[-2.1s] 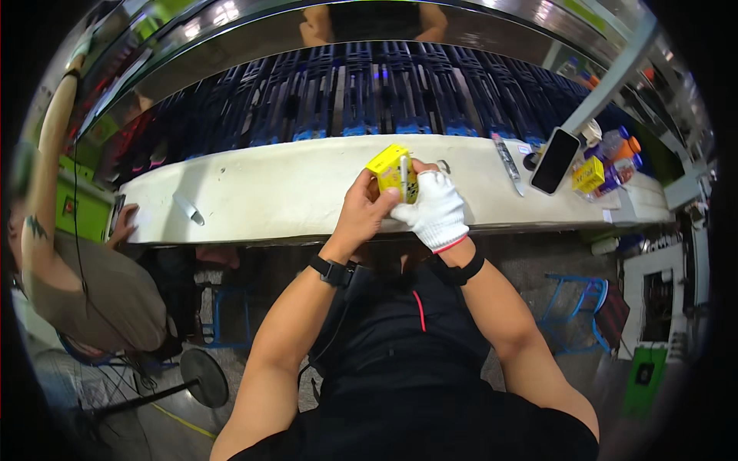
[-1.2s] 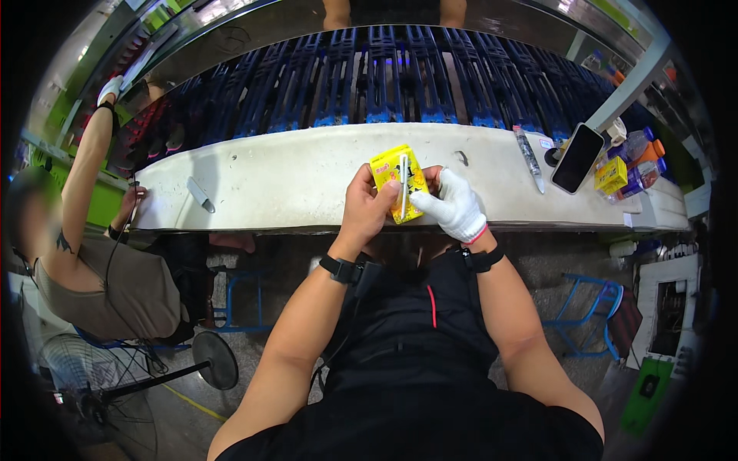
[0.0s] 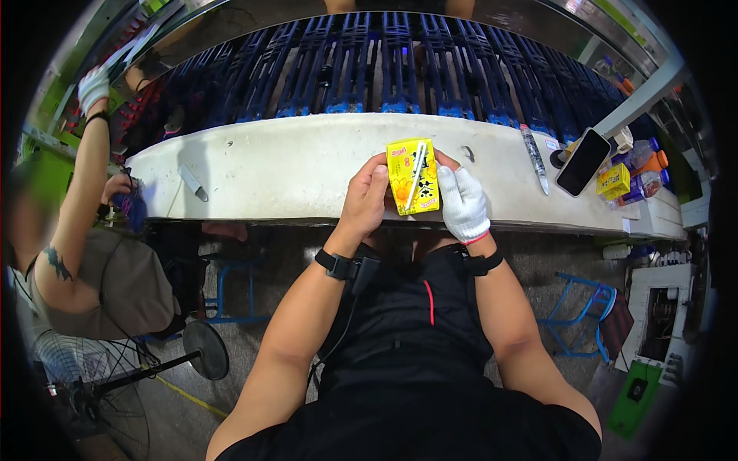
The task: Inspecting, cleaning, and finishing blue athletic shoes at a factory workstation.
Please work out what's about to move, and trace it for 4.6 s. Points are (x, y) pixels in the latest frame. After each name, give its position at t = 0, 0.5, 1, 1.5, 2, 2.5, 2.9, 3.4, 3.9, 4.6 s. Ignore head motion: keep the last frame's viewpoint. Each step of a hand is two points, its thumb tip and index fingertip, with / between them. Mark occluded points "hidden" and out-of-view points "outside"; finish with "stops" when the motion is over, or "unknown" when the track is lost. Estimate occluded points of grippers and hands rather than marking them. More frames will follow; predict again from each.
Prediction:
left hand: (383, 165)/(398, 156) (386, 172)/(400, 159) (386, 177)/(398, 157) (384, 179)/(394, 155) (387, 169)/(392, 151) (397, 182)/(389, 157) (401, 185)/(395, 157) (402, 184)/(394, 154) (402, 184)/(394, 154) (396, 183)/(387, 154)
right hand: (440, 170)/(429, 152) (438, 173)/(429, 155) (439, 172)/(430, 155) (433, 176)/(434, 162) (440, 175)/(435, 163) (398, 205)/(424, 147) (407, 200)/(426, 150) (407, 200)/(424, 152) (406, 199)/(425, 152) (400, 204)/(420, 155)

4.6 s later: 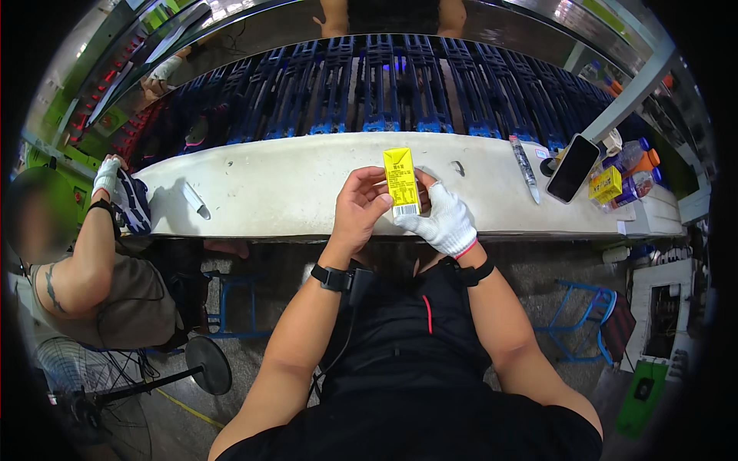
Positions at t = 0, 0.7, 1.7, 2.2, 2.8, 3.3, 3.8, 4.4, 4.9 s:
yellow tea carton: (401, 182) (399, 181) (400, 182) (408, 175) (431, 160) (430, 164) (440, 165) (538, 210) (622, 223)
left hand: (391, 198)/(382, 170) (390, 200)/(381, 172) (391, 199)/(378, 171) (387, 196)/(373, 170) (392, 198)/(386, 180) (394, 201)/(391, 187) (397, 199)/(395, 189) (385, 195)/(384, 188) (384, 196)/(384, 189)
right hand: (395, 219)/(413, 170) (394, 221)/(414, 171) (388, 225)/(409, 168) (398, 214)/(414, 170) (425, 193)/(437, 167) (427, 192)/(437, 168) (435, 186)/(442, 169) (484, 222)/(508, 202) (601, 221)/(615, 240)

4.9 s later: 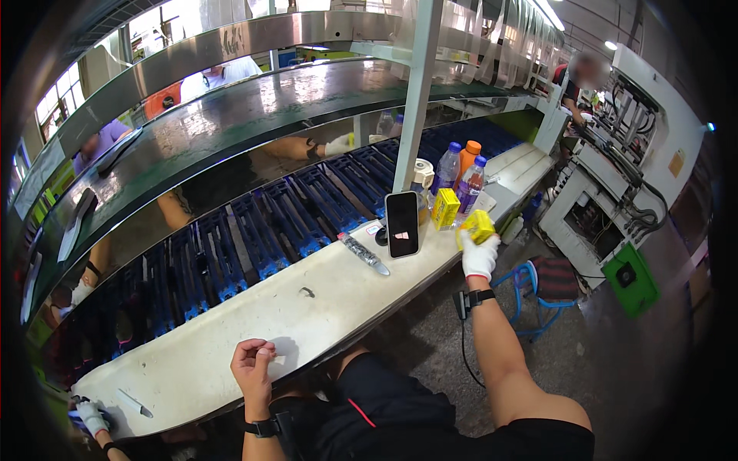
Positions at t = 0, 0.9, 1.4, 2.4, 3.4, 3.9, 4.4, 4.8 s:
yellow tea carton: (476, 227) (438, 232) (468, 233) (456, 228) stops
left hand: (263, 348)/(261, 342) (265, 349)/(263, 344) (266, 349)/(263, 344) (288, 357)/(286, 361) (298, 364)/(292, 376) unknown
right hand: (464, 235)/(488, 236) (442, 244)/(459, 236) (454, 250)/(471, 256) (435, 271)/(451, 261) (310, 324)/(329, 328) stops

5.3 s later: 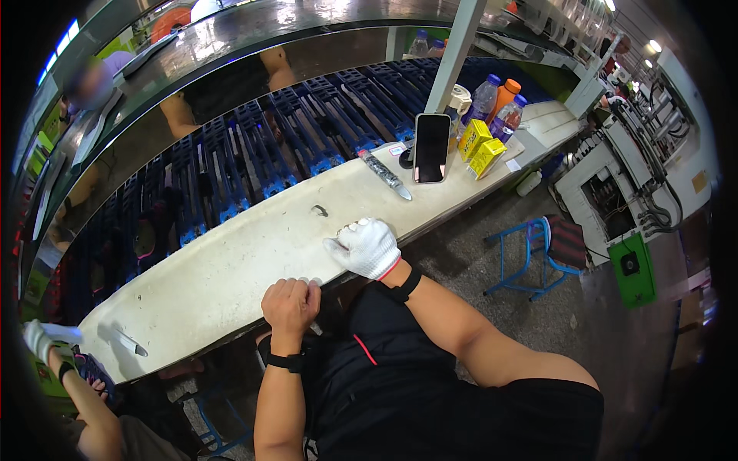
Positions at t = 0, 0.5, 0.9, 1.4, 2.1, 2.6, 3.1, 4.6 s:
blue shoe with pink laces: (145, 236) (145, 236) (145, 236) (145, 236) (145, 236) (145, 236) (174, 199) (189, 300)
white and blue shoe sole: (97, 127) (97, 127) (97, 127) (97, 127) (97, 127) (97, 127) (97, 127) (123, 100)
left hand: (311, 283)/(303, 298) (310, 284)/(304, 298) (310, 284)/(302, 300) (309, 285)/(301, 301) (307, 287)/(300, 303) (290, 290)/(279, 291) (176, 216)/(151, 195) (312, 312)/(318, 292)
right hand: (329, 242)/(346, 245) (329, 243)/(347, 247) (328, 242)/(347, 249) (327, 243)/(347, 249) (325, 245)/(344, 250) (321, 249)/(335, 250) (315, 264)/(331, 263) (143, 149)/(148, 107)

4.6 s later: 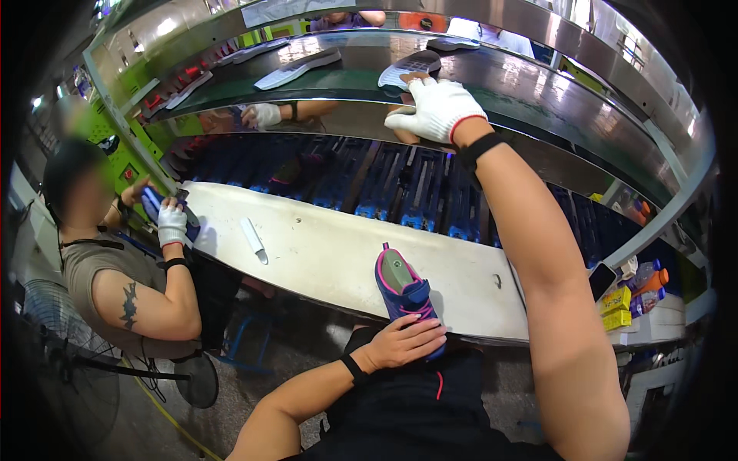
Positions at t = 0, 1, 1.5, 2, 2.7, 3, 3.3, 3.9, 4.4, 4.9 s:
blue shoe with pink laces: (404, 293) (451, 322) (464, 326) (457, 323) (406, 323) (404, 330) (437, 339) (468, 338) (463, 336) (454, 339)
white and blue shoe sole: (409, 70) (511, 344) (462, 358) (455, 356) (399, 345) (395, 351) (434, 367) (475, 362) (461, 359) (467, 355)
left hand: (424, 346)/(443, 337) (438, 330)/(432, 314) (453, 370)/(432, 350) (443, 361)/(416, 352) (388, 364)/(371, 314) (379, 363)/(367, 322) (415, 374)/(419, 335) (460, 364)/(460, 349) (465, 375)/(470, 324) (415, 324)/(430, 301)
right hand: (392, 121)/(411, 88) (549, 339)/(544, 309) (457, 373)/(479, 355) (451, 366)/(474, 358) (427, 355)/(445, 340) (424, 349)/(447, 338) (451, 351)/(476, 325) (474, 384)/(513, 340) (481, 367)/(509, 346) (563, 324)/(541, 315)

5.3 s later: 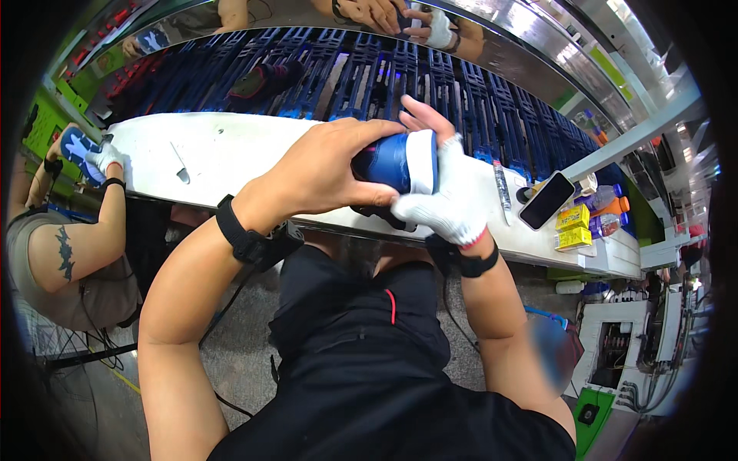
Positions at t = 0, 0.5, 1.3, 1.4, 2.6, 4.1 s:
blue shoe with pink laces: (390, 167) (392, 147) (493, 214) (494, 218) (379, 227) (483, 209)
white and blue shoe sole: (422, 164) (423, 160) hidden hidden (353, 274) (480, 236)
left hand: (383, 198)/(397, 129) (390, 170)/(387, 112) (475, 222)/(488, 180) (476, 225)/(490, 184) (354, 285)/(353, 231) (368, 177)/(359, 177)
right hand: (390, 203)/(417, 107) (446, 113)/(441, 93) (522, 194)/(513, 174) (520, 198)/(513, 179) (374, 275)/(399, 257) (521, 249)/(558, 199)

